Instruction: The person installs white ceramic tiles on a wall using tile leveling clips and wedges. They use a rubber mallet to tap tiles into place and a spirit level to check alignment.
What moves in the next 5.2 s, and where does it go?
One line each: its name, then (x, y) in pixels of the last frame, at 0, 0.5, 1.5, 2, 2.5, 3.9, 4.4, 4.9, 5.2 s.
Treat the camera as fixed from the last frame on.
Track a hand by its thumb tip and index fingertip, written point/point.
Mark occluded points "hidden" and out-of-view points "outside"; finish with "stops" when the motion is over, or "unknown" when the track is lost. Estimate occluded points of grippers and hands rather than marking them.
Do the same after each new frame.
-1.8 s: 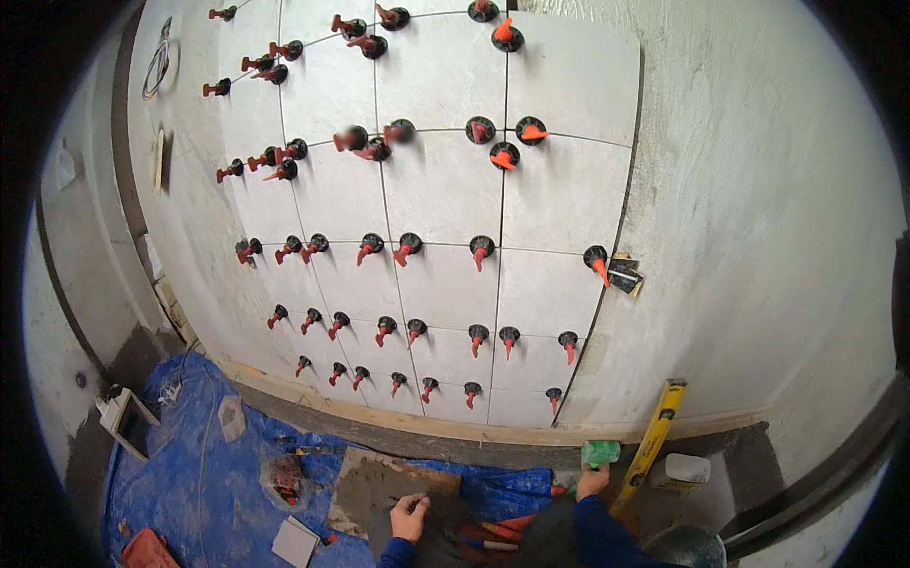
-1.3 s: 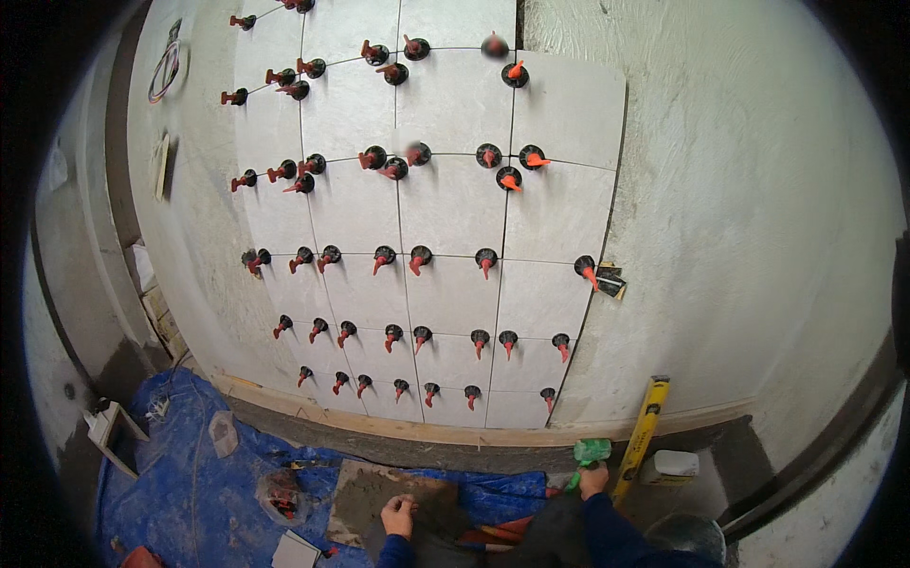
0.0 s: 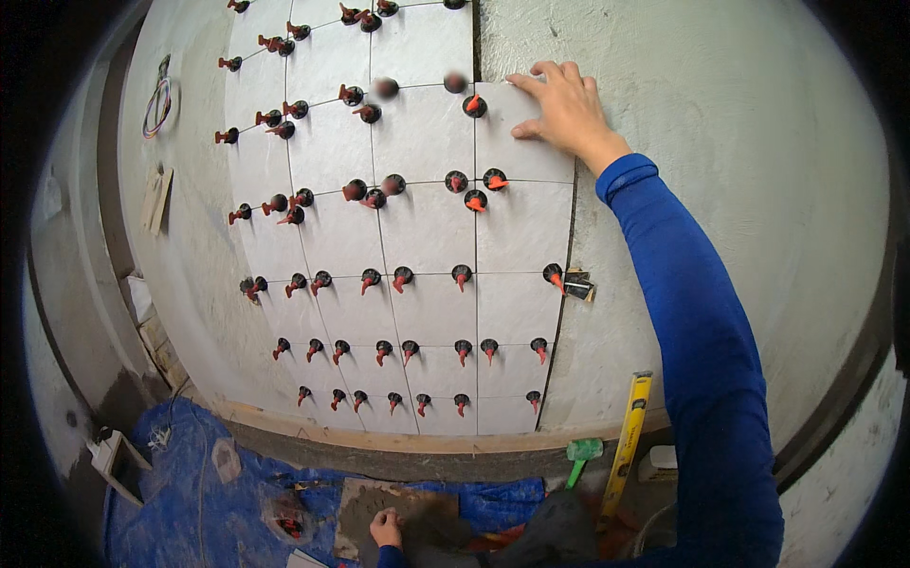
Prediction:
left hand: (390, 509)/(394, 514) (391, 509)/(395, 513) (382, 517)/(383, 517) (404, 536)/(396, 537) (403, 536)/(396, 538) (397, 538)/(389, 536) (310, 454)/(358, 464) (396, 567)/(352, 536) (386, 567)/(361, 552)
right hand: (520, 130)/(513, 80) (520, 131)/(509, 82) (587, 95)/(599, 68) (601, 114)/(613, 94) unknown

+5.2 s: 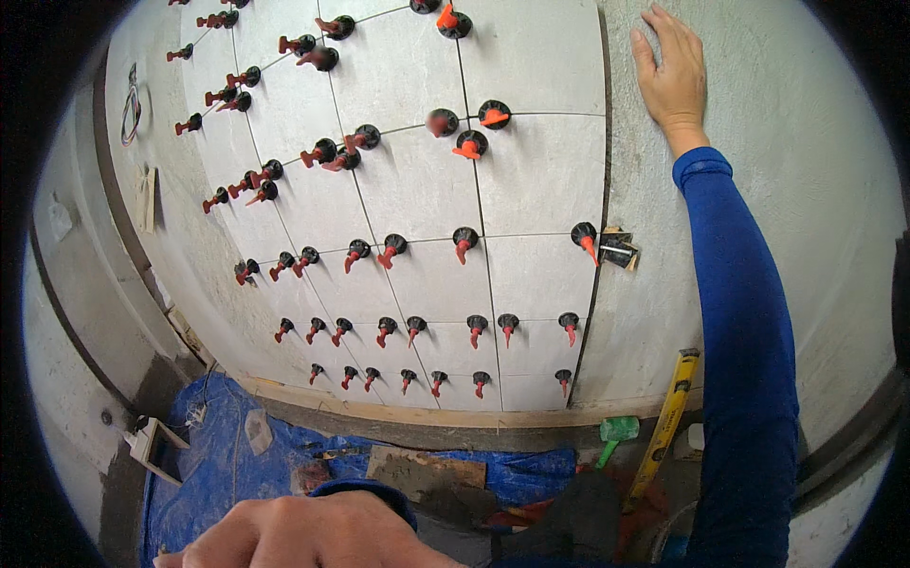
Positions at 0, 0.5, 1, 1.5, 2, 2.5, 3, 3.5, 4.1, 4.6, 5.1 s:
yellow spirit level: (667, 425) (667, 425) (667, 425) (667, 425) (667, 425) (711, 370) (646, 248) (630, 234) (627, 228) (619, 245) (608, 252)
right hand: (643, 37)/(656, 17) (634, 35)/(645, 15) (640, 33)/(654, 14) (635, 29)/(649, 9) (673, 402)/(717, 380) (683, 391)/(713, 367) (606, 212)/(656, 178) (596, 210)/(648, 175) stops

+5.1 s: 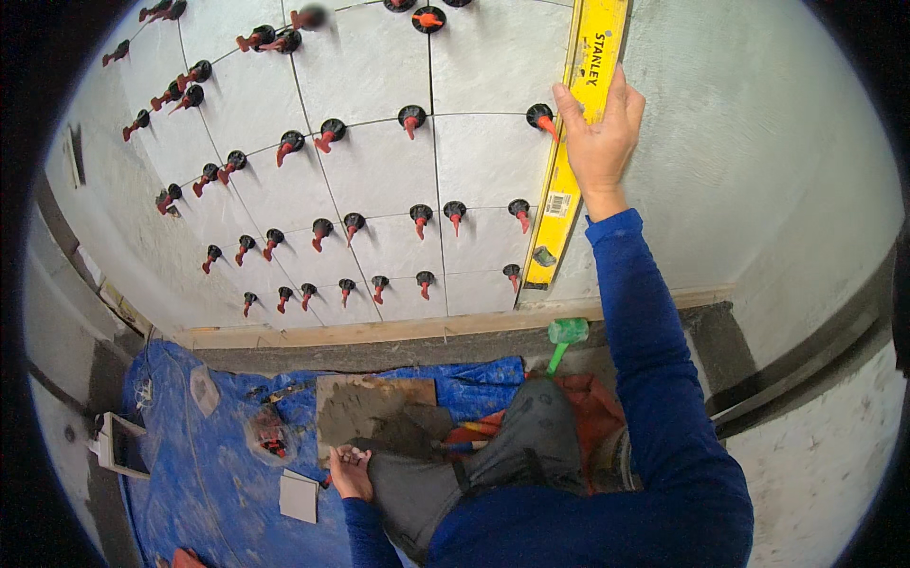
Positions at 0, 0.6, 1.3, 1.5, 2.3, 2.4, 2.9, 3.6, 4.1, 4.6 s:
yellow spirit level: (579, 121) (575, 120) (604, 102) (610, 101) (610, 105) (610, 105) (722, 148) (680, 302) (653, 311) (695, 248)
left hand: (327, 449)/(342, 454) (327, 450)/(343, 452) (328, 443)/(341, 449) (327, 441)/(338, 441) (332, 440)/(342, 442) (335, 440)/(344, 441) (333, 434)/(348, 441) (335, 435)/(347, 445) (337, 435)/(350, 443) (342, 430)/(353, 441)
right hand: (553, 93)/(613, 67) (555, 95)/(613, 68) (550, 98)/(607, 71) (551, 96)/(607, 71) (548, 97)/(604, 71) (548, 98)/(604, 71) (635, 150)/(692, 128) (662, 308)/(687, 296) (640, 319)/(661, 306) (676, 248)/(699, 239)

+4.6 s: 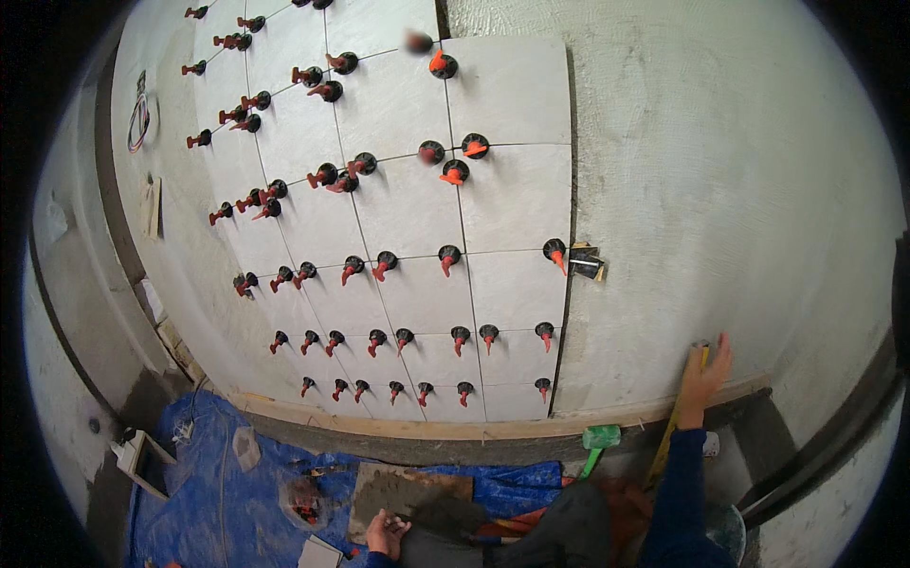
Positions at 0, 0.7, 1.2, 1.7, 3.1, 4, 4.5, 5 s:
right hand: (701, 348)/(723, 334) (616, 176)/(634, 146) (616, 176)/(633, 148) (616, 177)/(633, 149) (622, 176)/(638, 147) stops

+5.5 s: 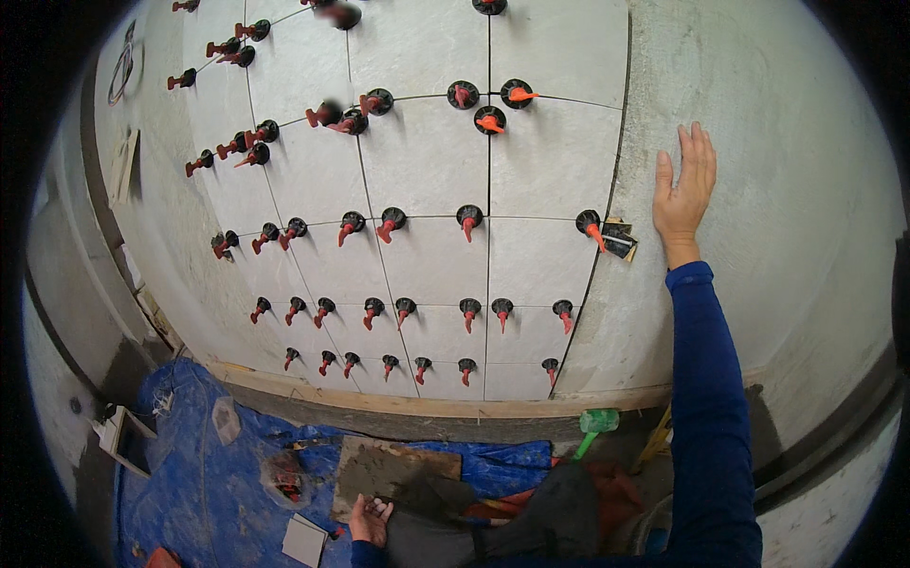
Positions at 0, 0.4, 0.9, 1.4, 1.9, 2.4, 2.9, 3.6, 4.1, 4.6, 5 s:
green rubber mallet: (596, 427) (596, 427) (596, 427) (596, 427) (596, 427) (596, 427) (596, 427) (592, 430) (667, 311) (658, 269) (657, 263)
left hand: (356, 494)/(368, 500) (356, 495)/(368, 502) (357, 494)/(367, 501) (355, 493)/(367, 499) (348, 500)/(361, 505) (346, 500)/(359, 504) (409, 465)/(407, 468) (549, 287)/(539, 217) (548, 284)/(528, 216) stops

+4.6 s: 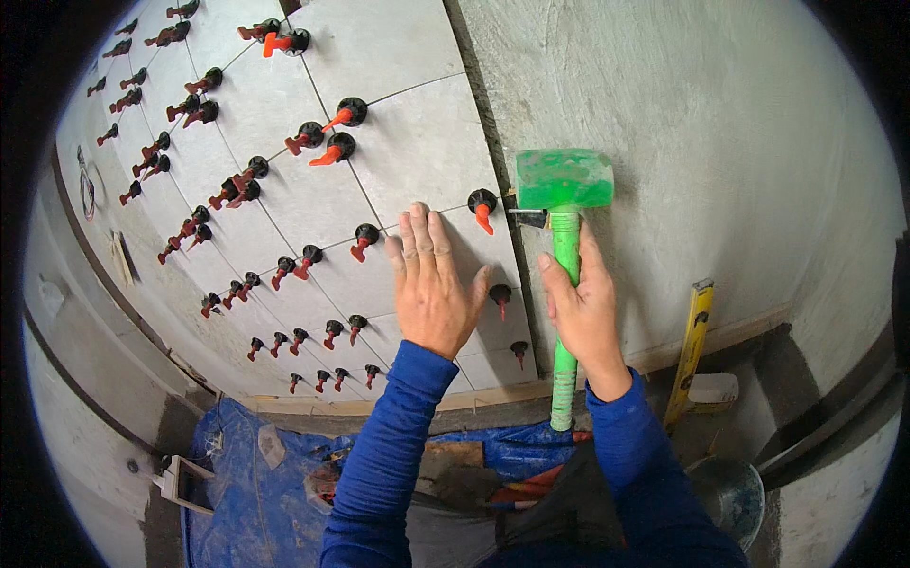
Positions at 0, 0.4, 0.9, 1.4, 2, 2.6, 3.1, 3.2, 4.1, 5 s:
green rubber mallet: (566, 234) (562, 227) (570, 223) (509, 226) (464, 238) (426, 239) (433, 242) (433, 242) (452, 237) (549, 238)
left hand: (483, 269)/(430, 212) (483, 267)/(431, 211) (486, 268)/(432, 210) (488, 268)/(434, 210) (491, 265)/(432, 213) (467, 261)/(423, 220) (472, 266)/(416, 222) stops
right hand: (539, 260)/(563, 223) (542, 252)/(566, 209) (548, 247)/(570, 203) (517, 260)/(540, 202) (480, 259)/(502, 196) (451, 253)/(467, 191) (455, 259)/(475, 199) (455, 260)/(473, 198) (468, 256)/(494, 203) (547, 249)/(571, 204)

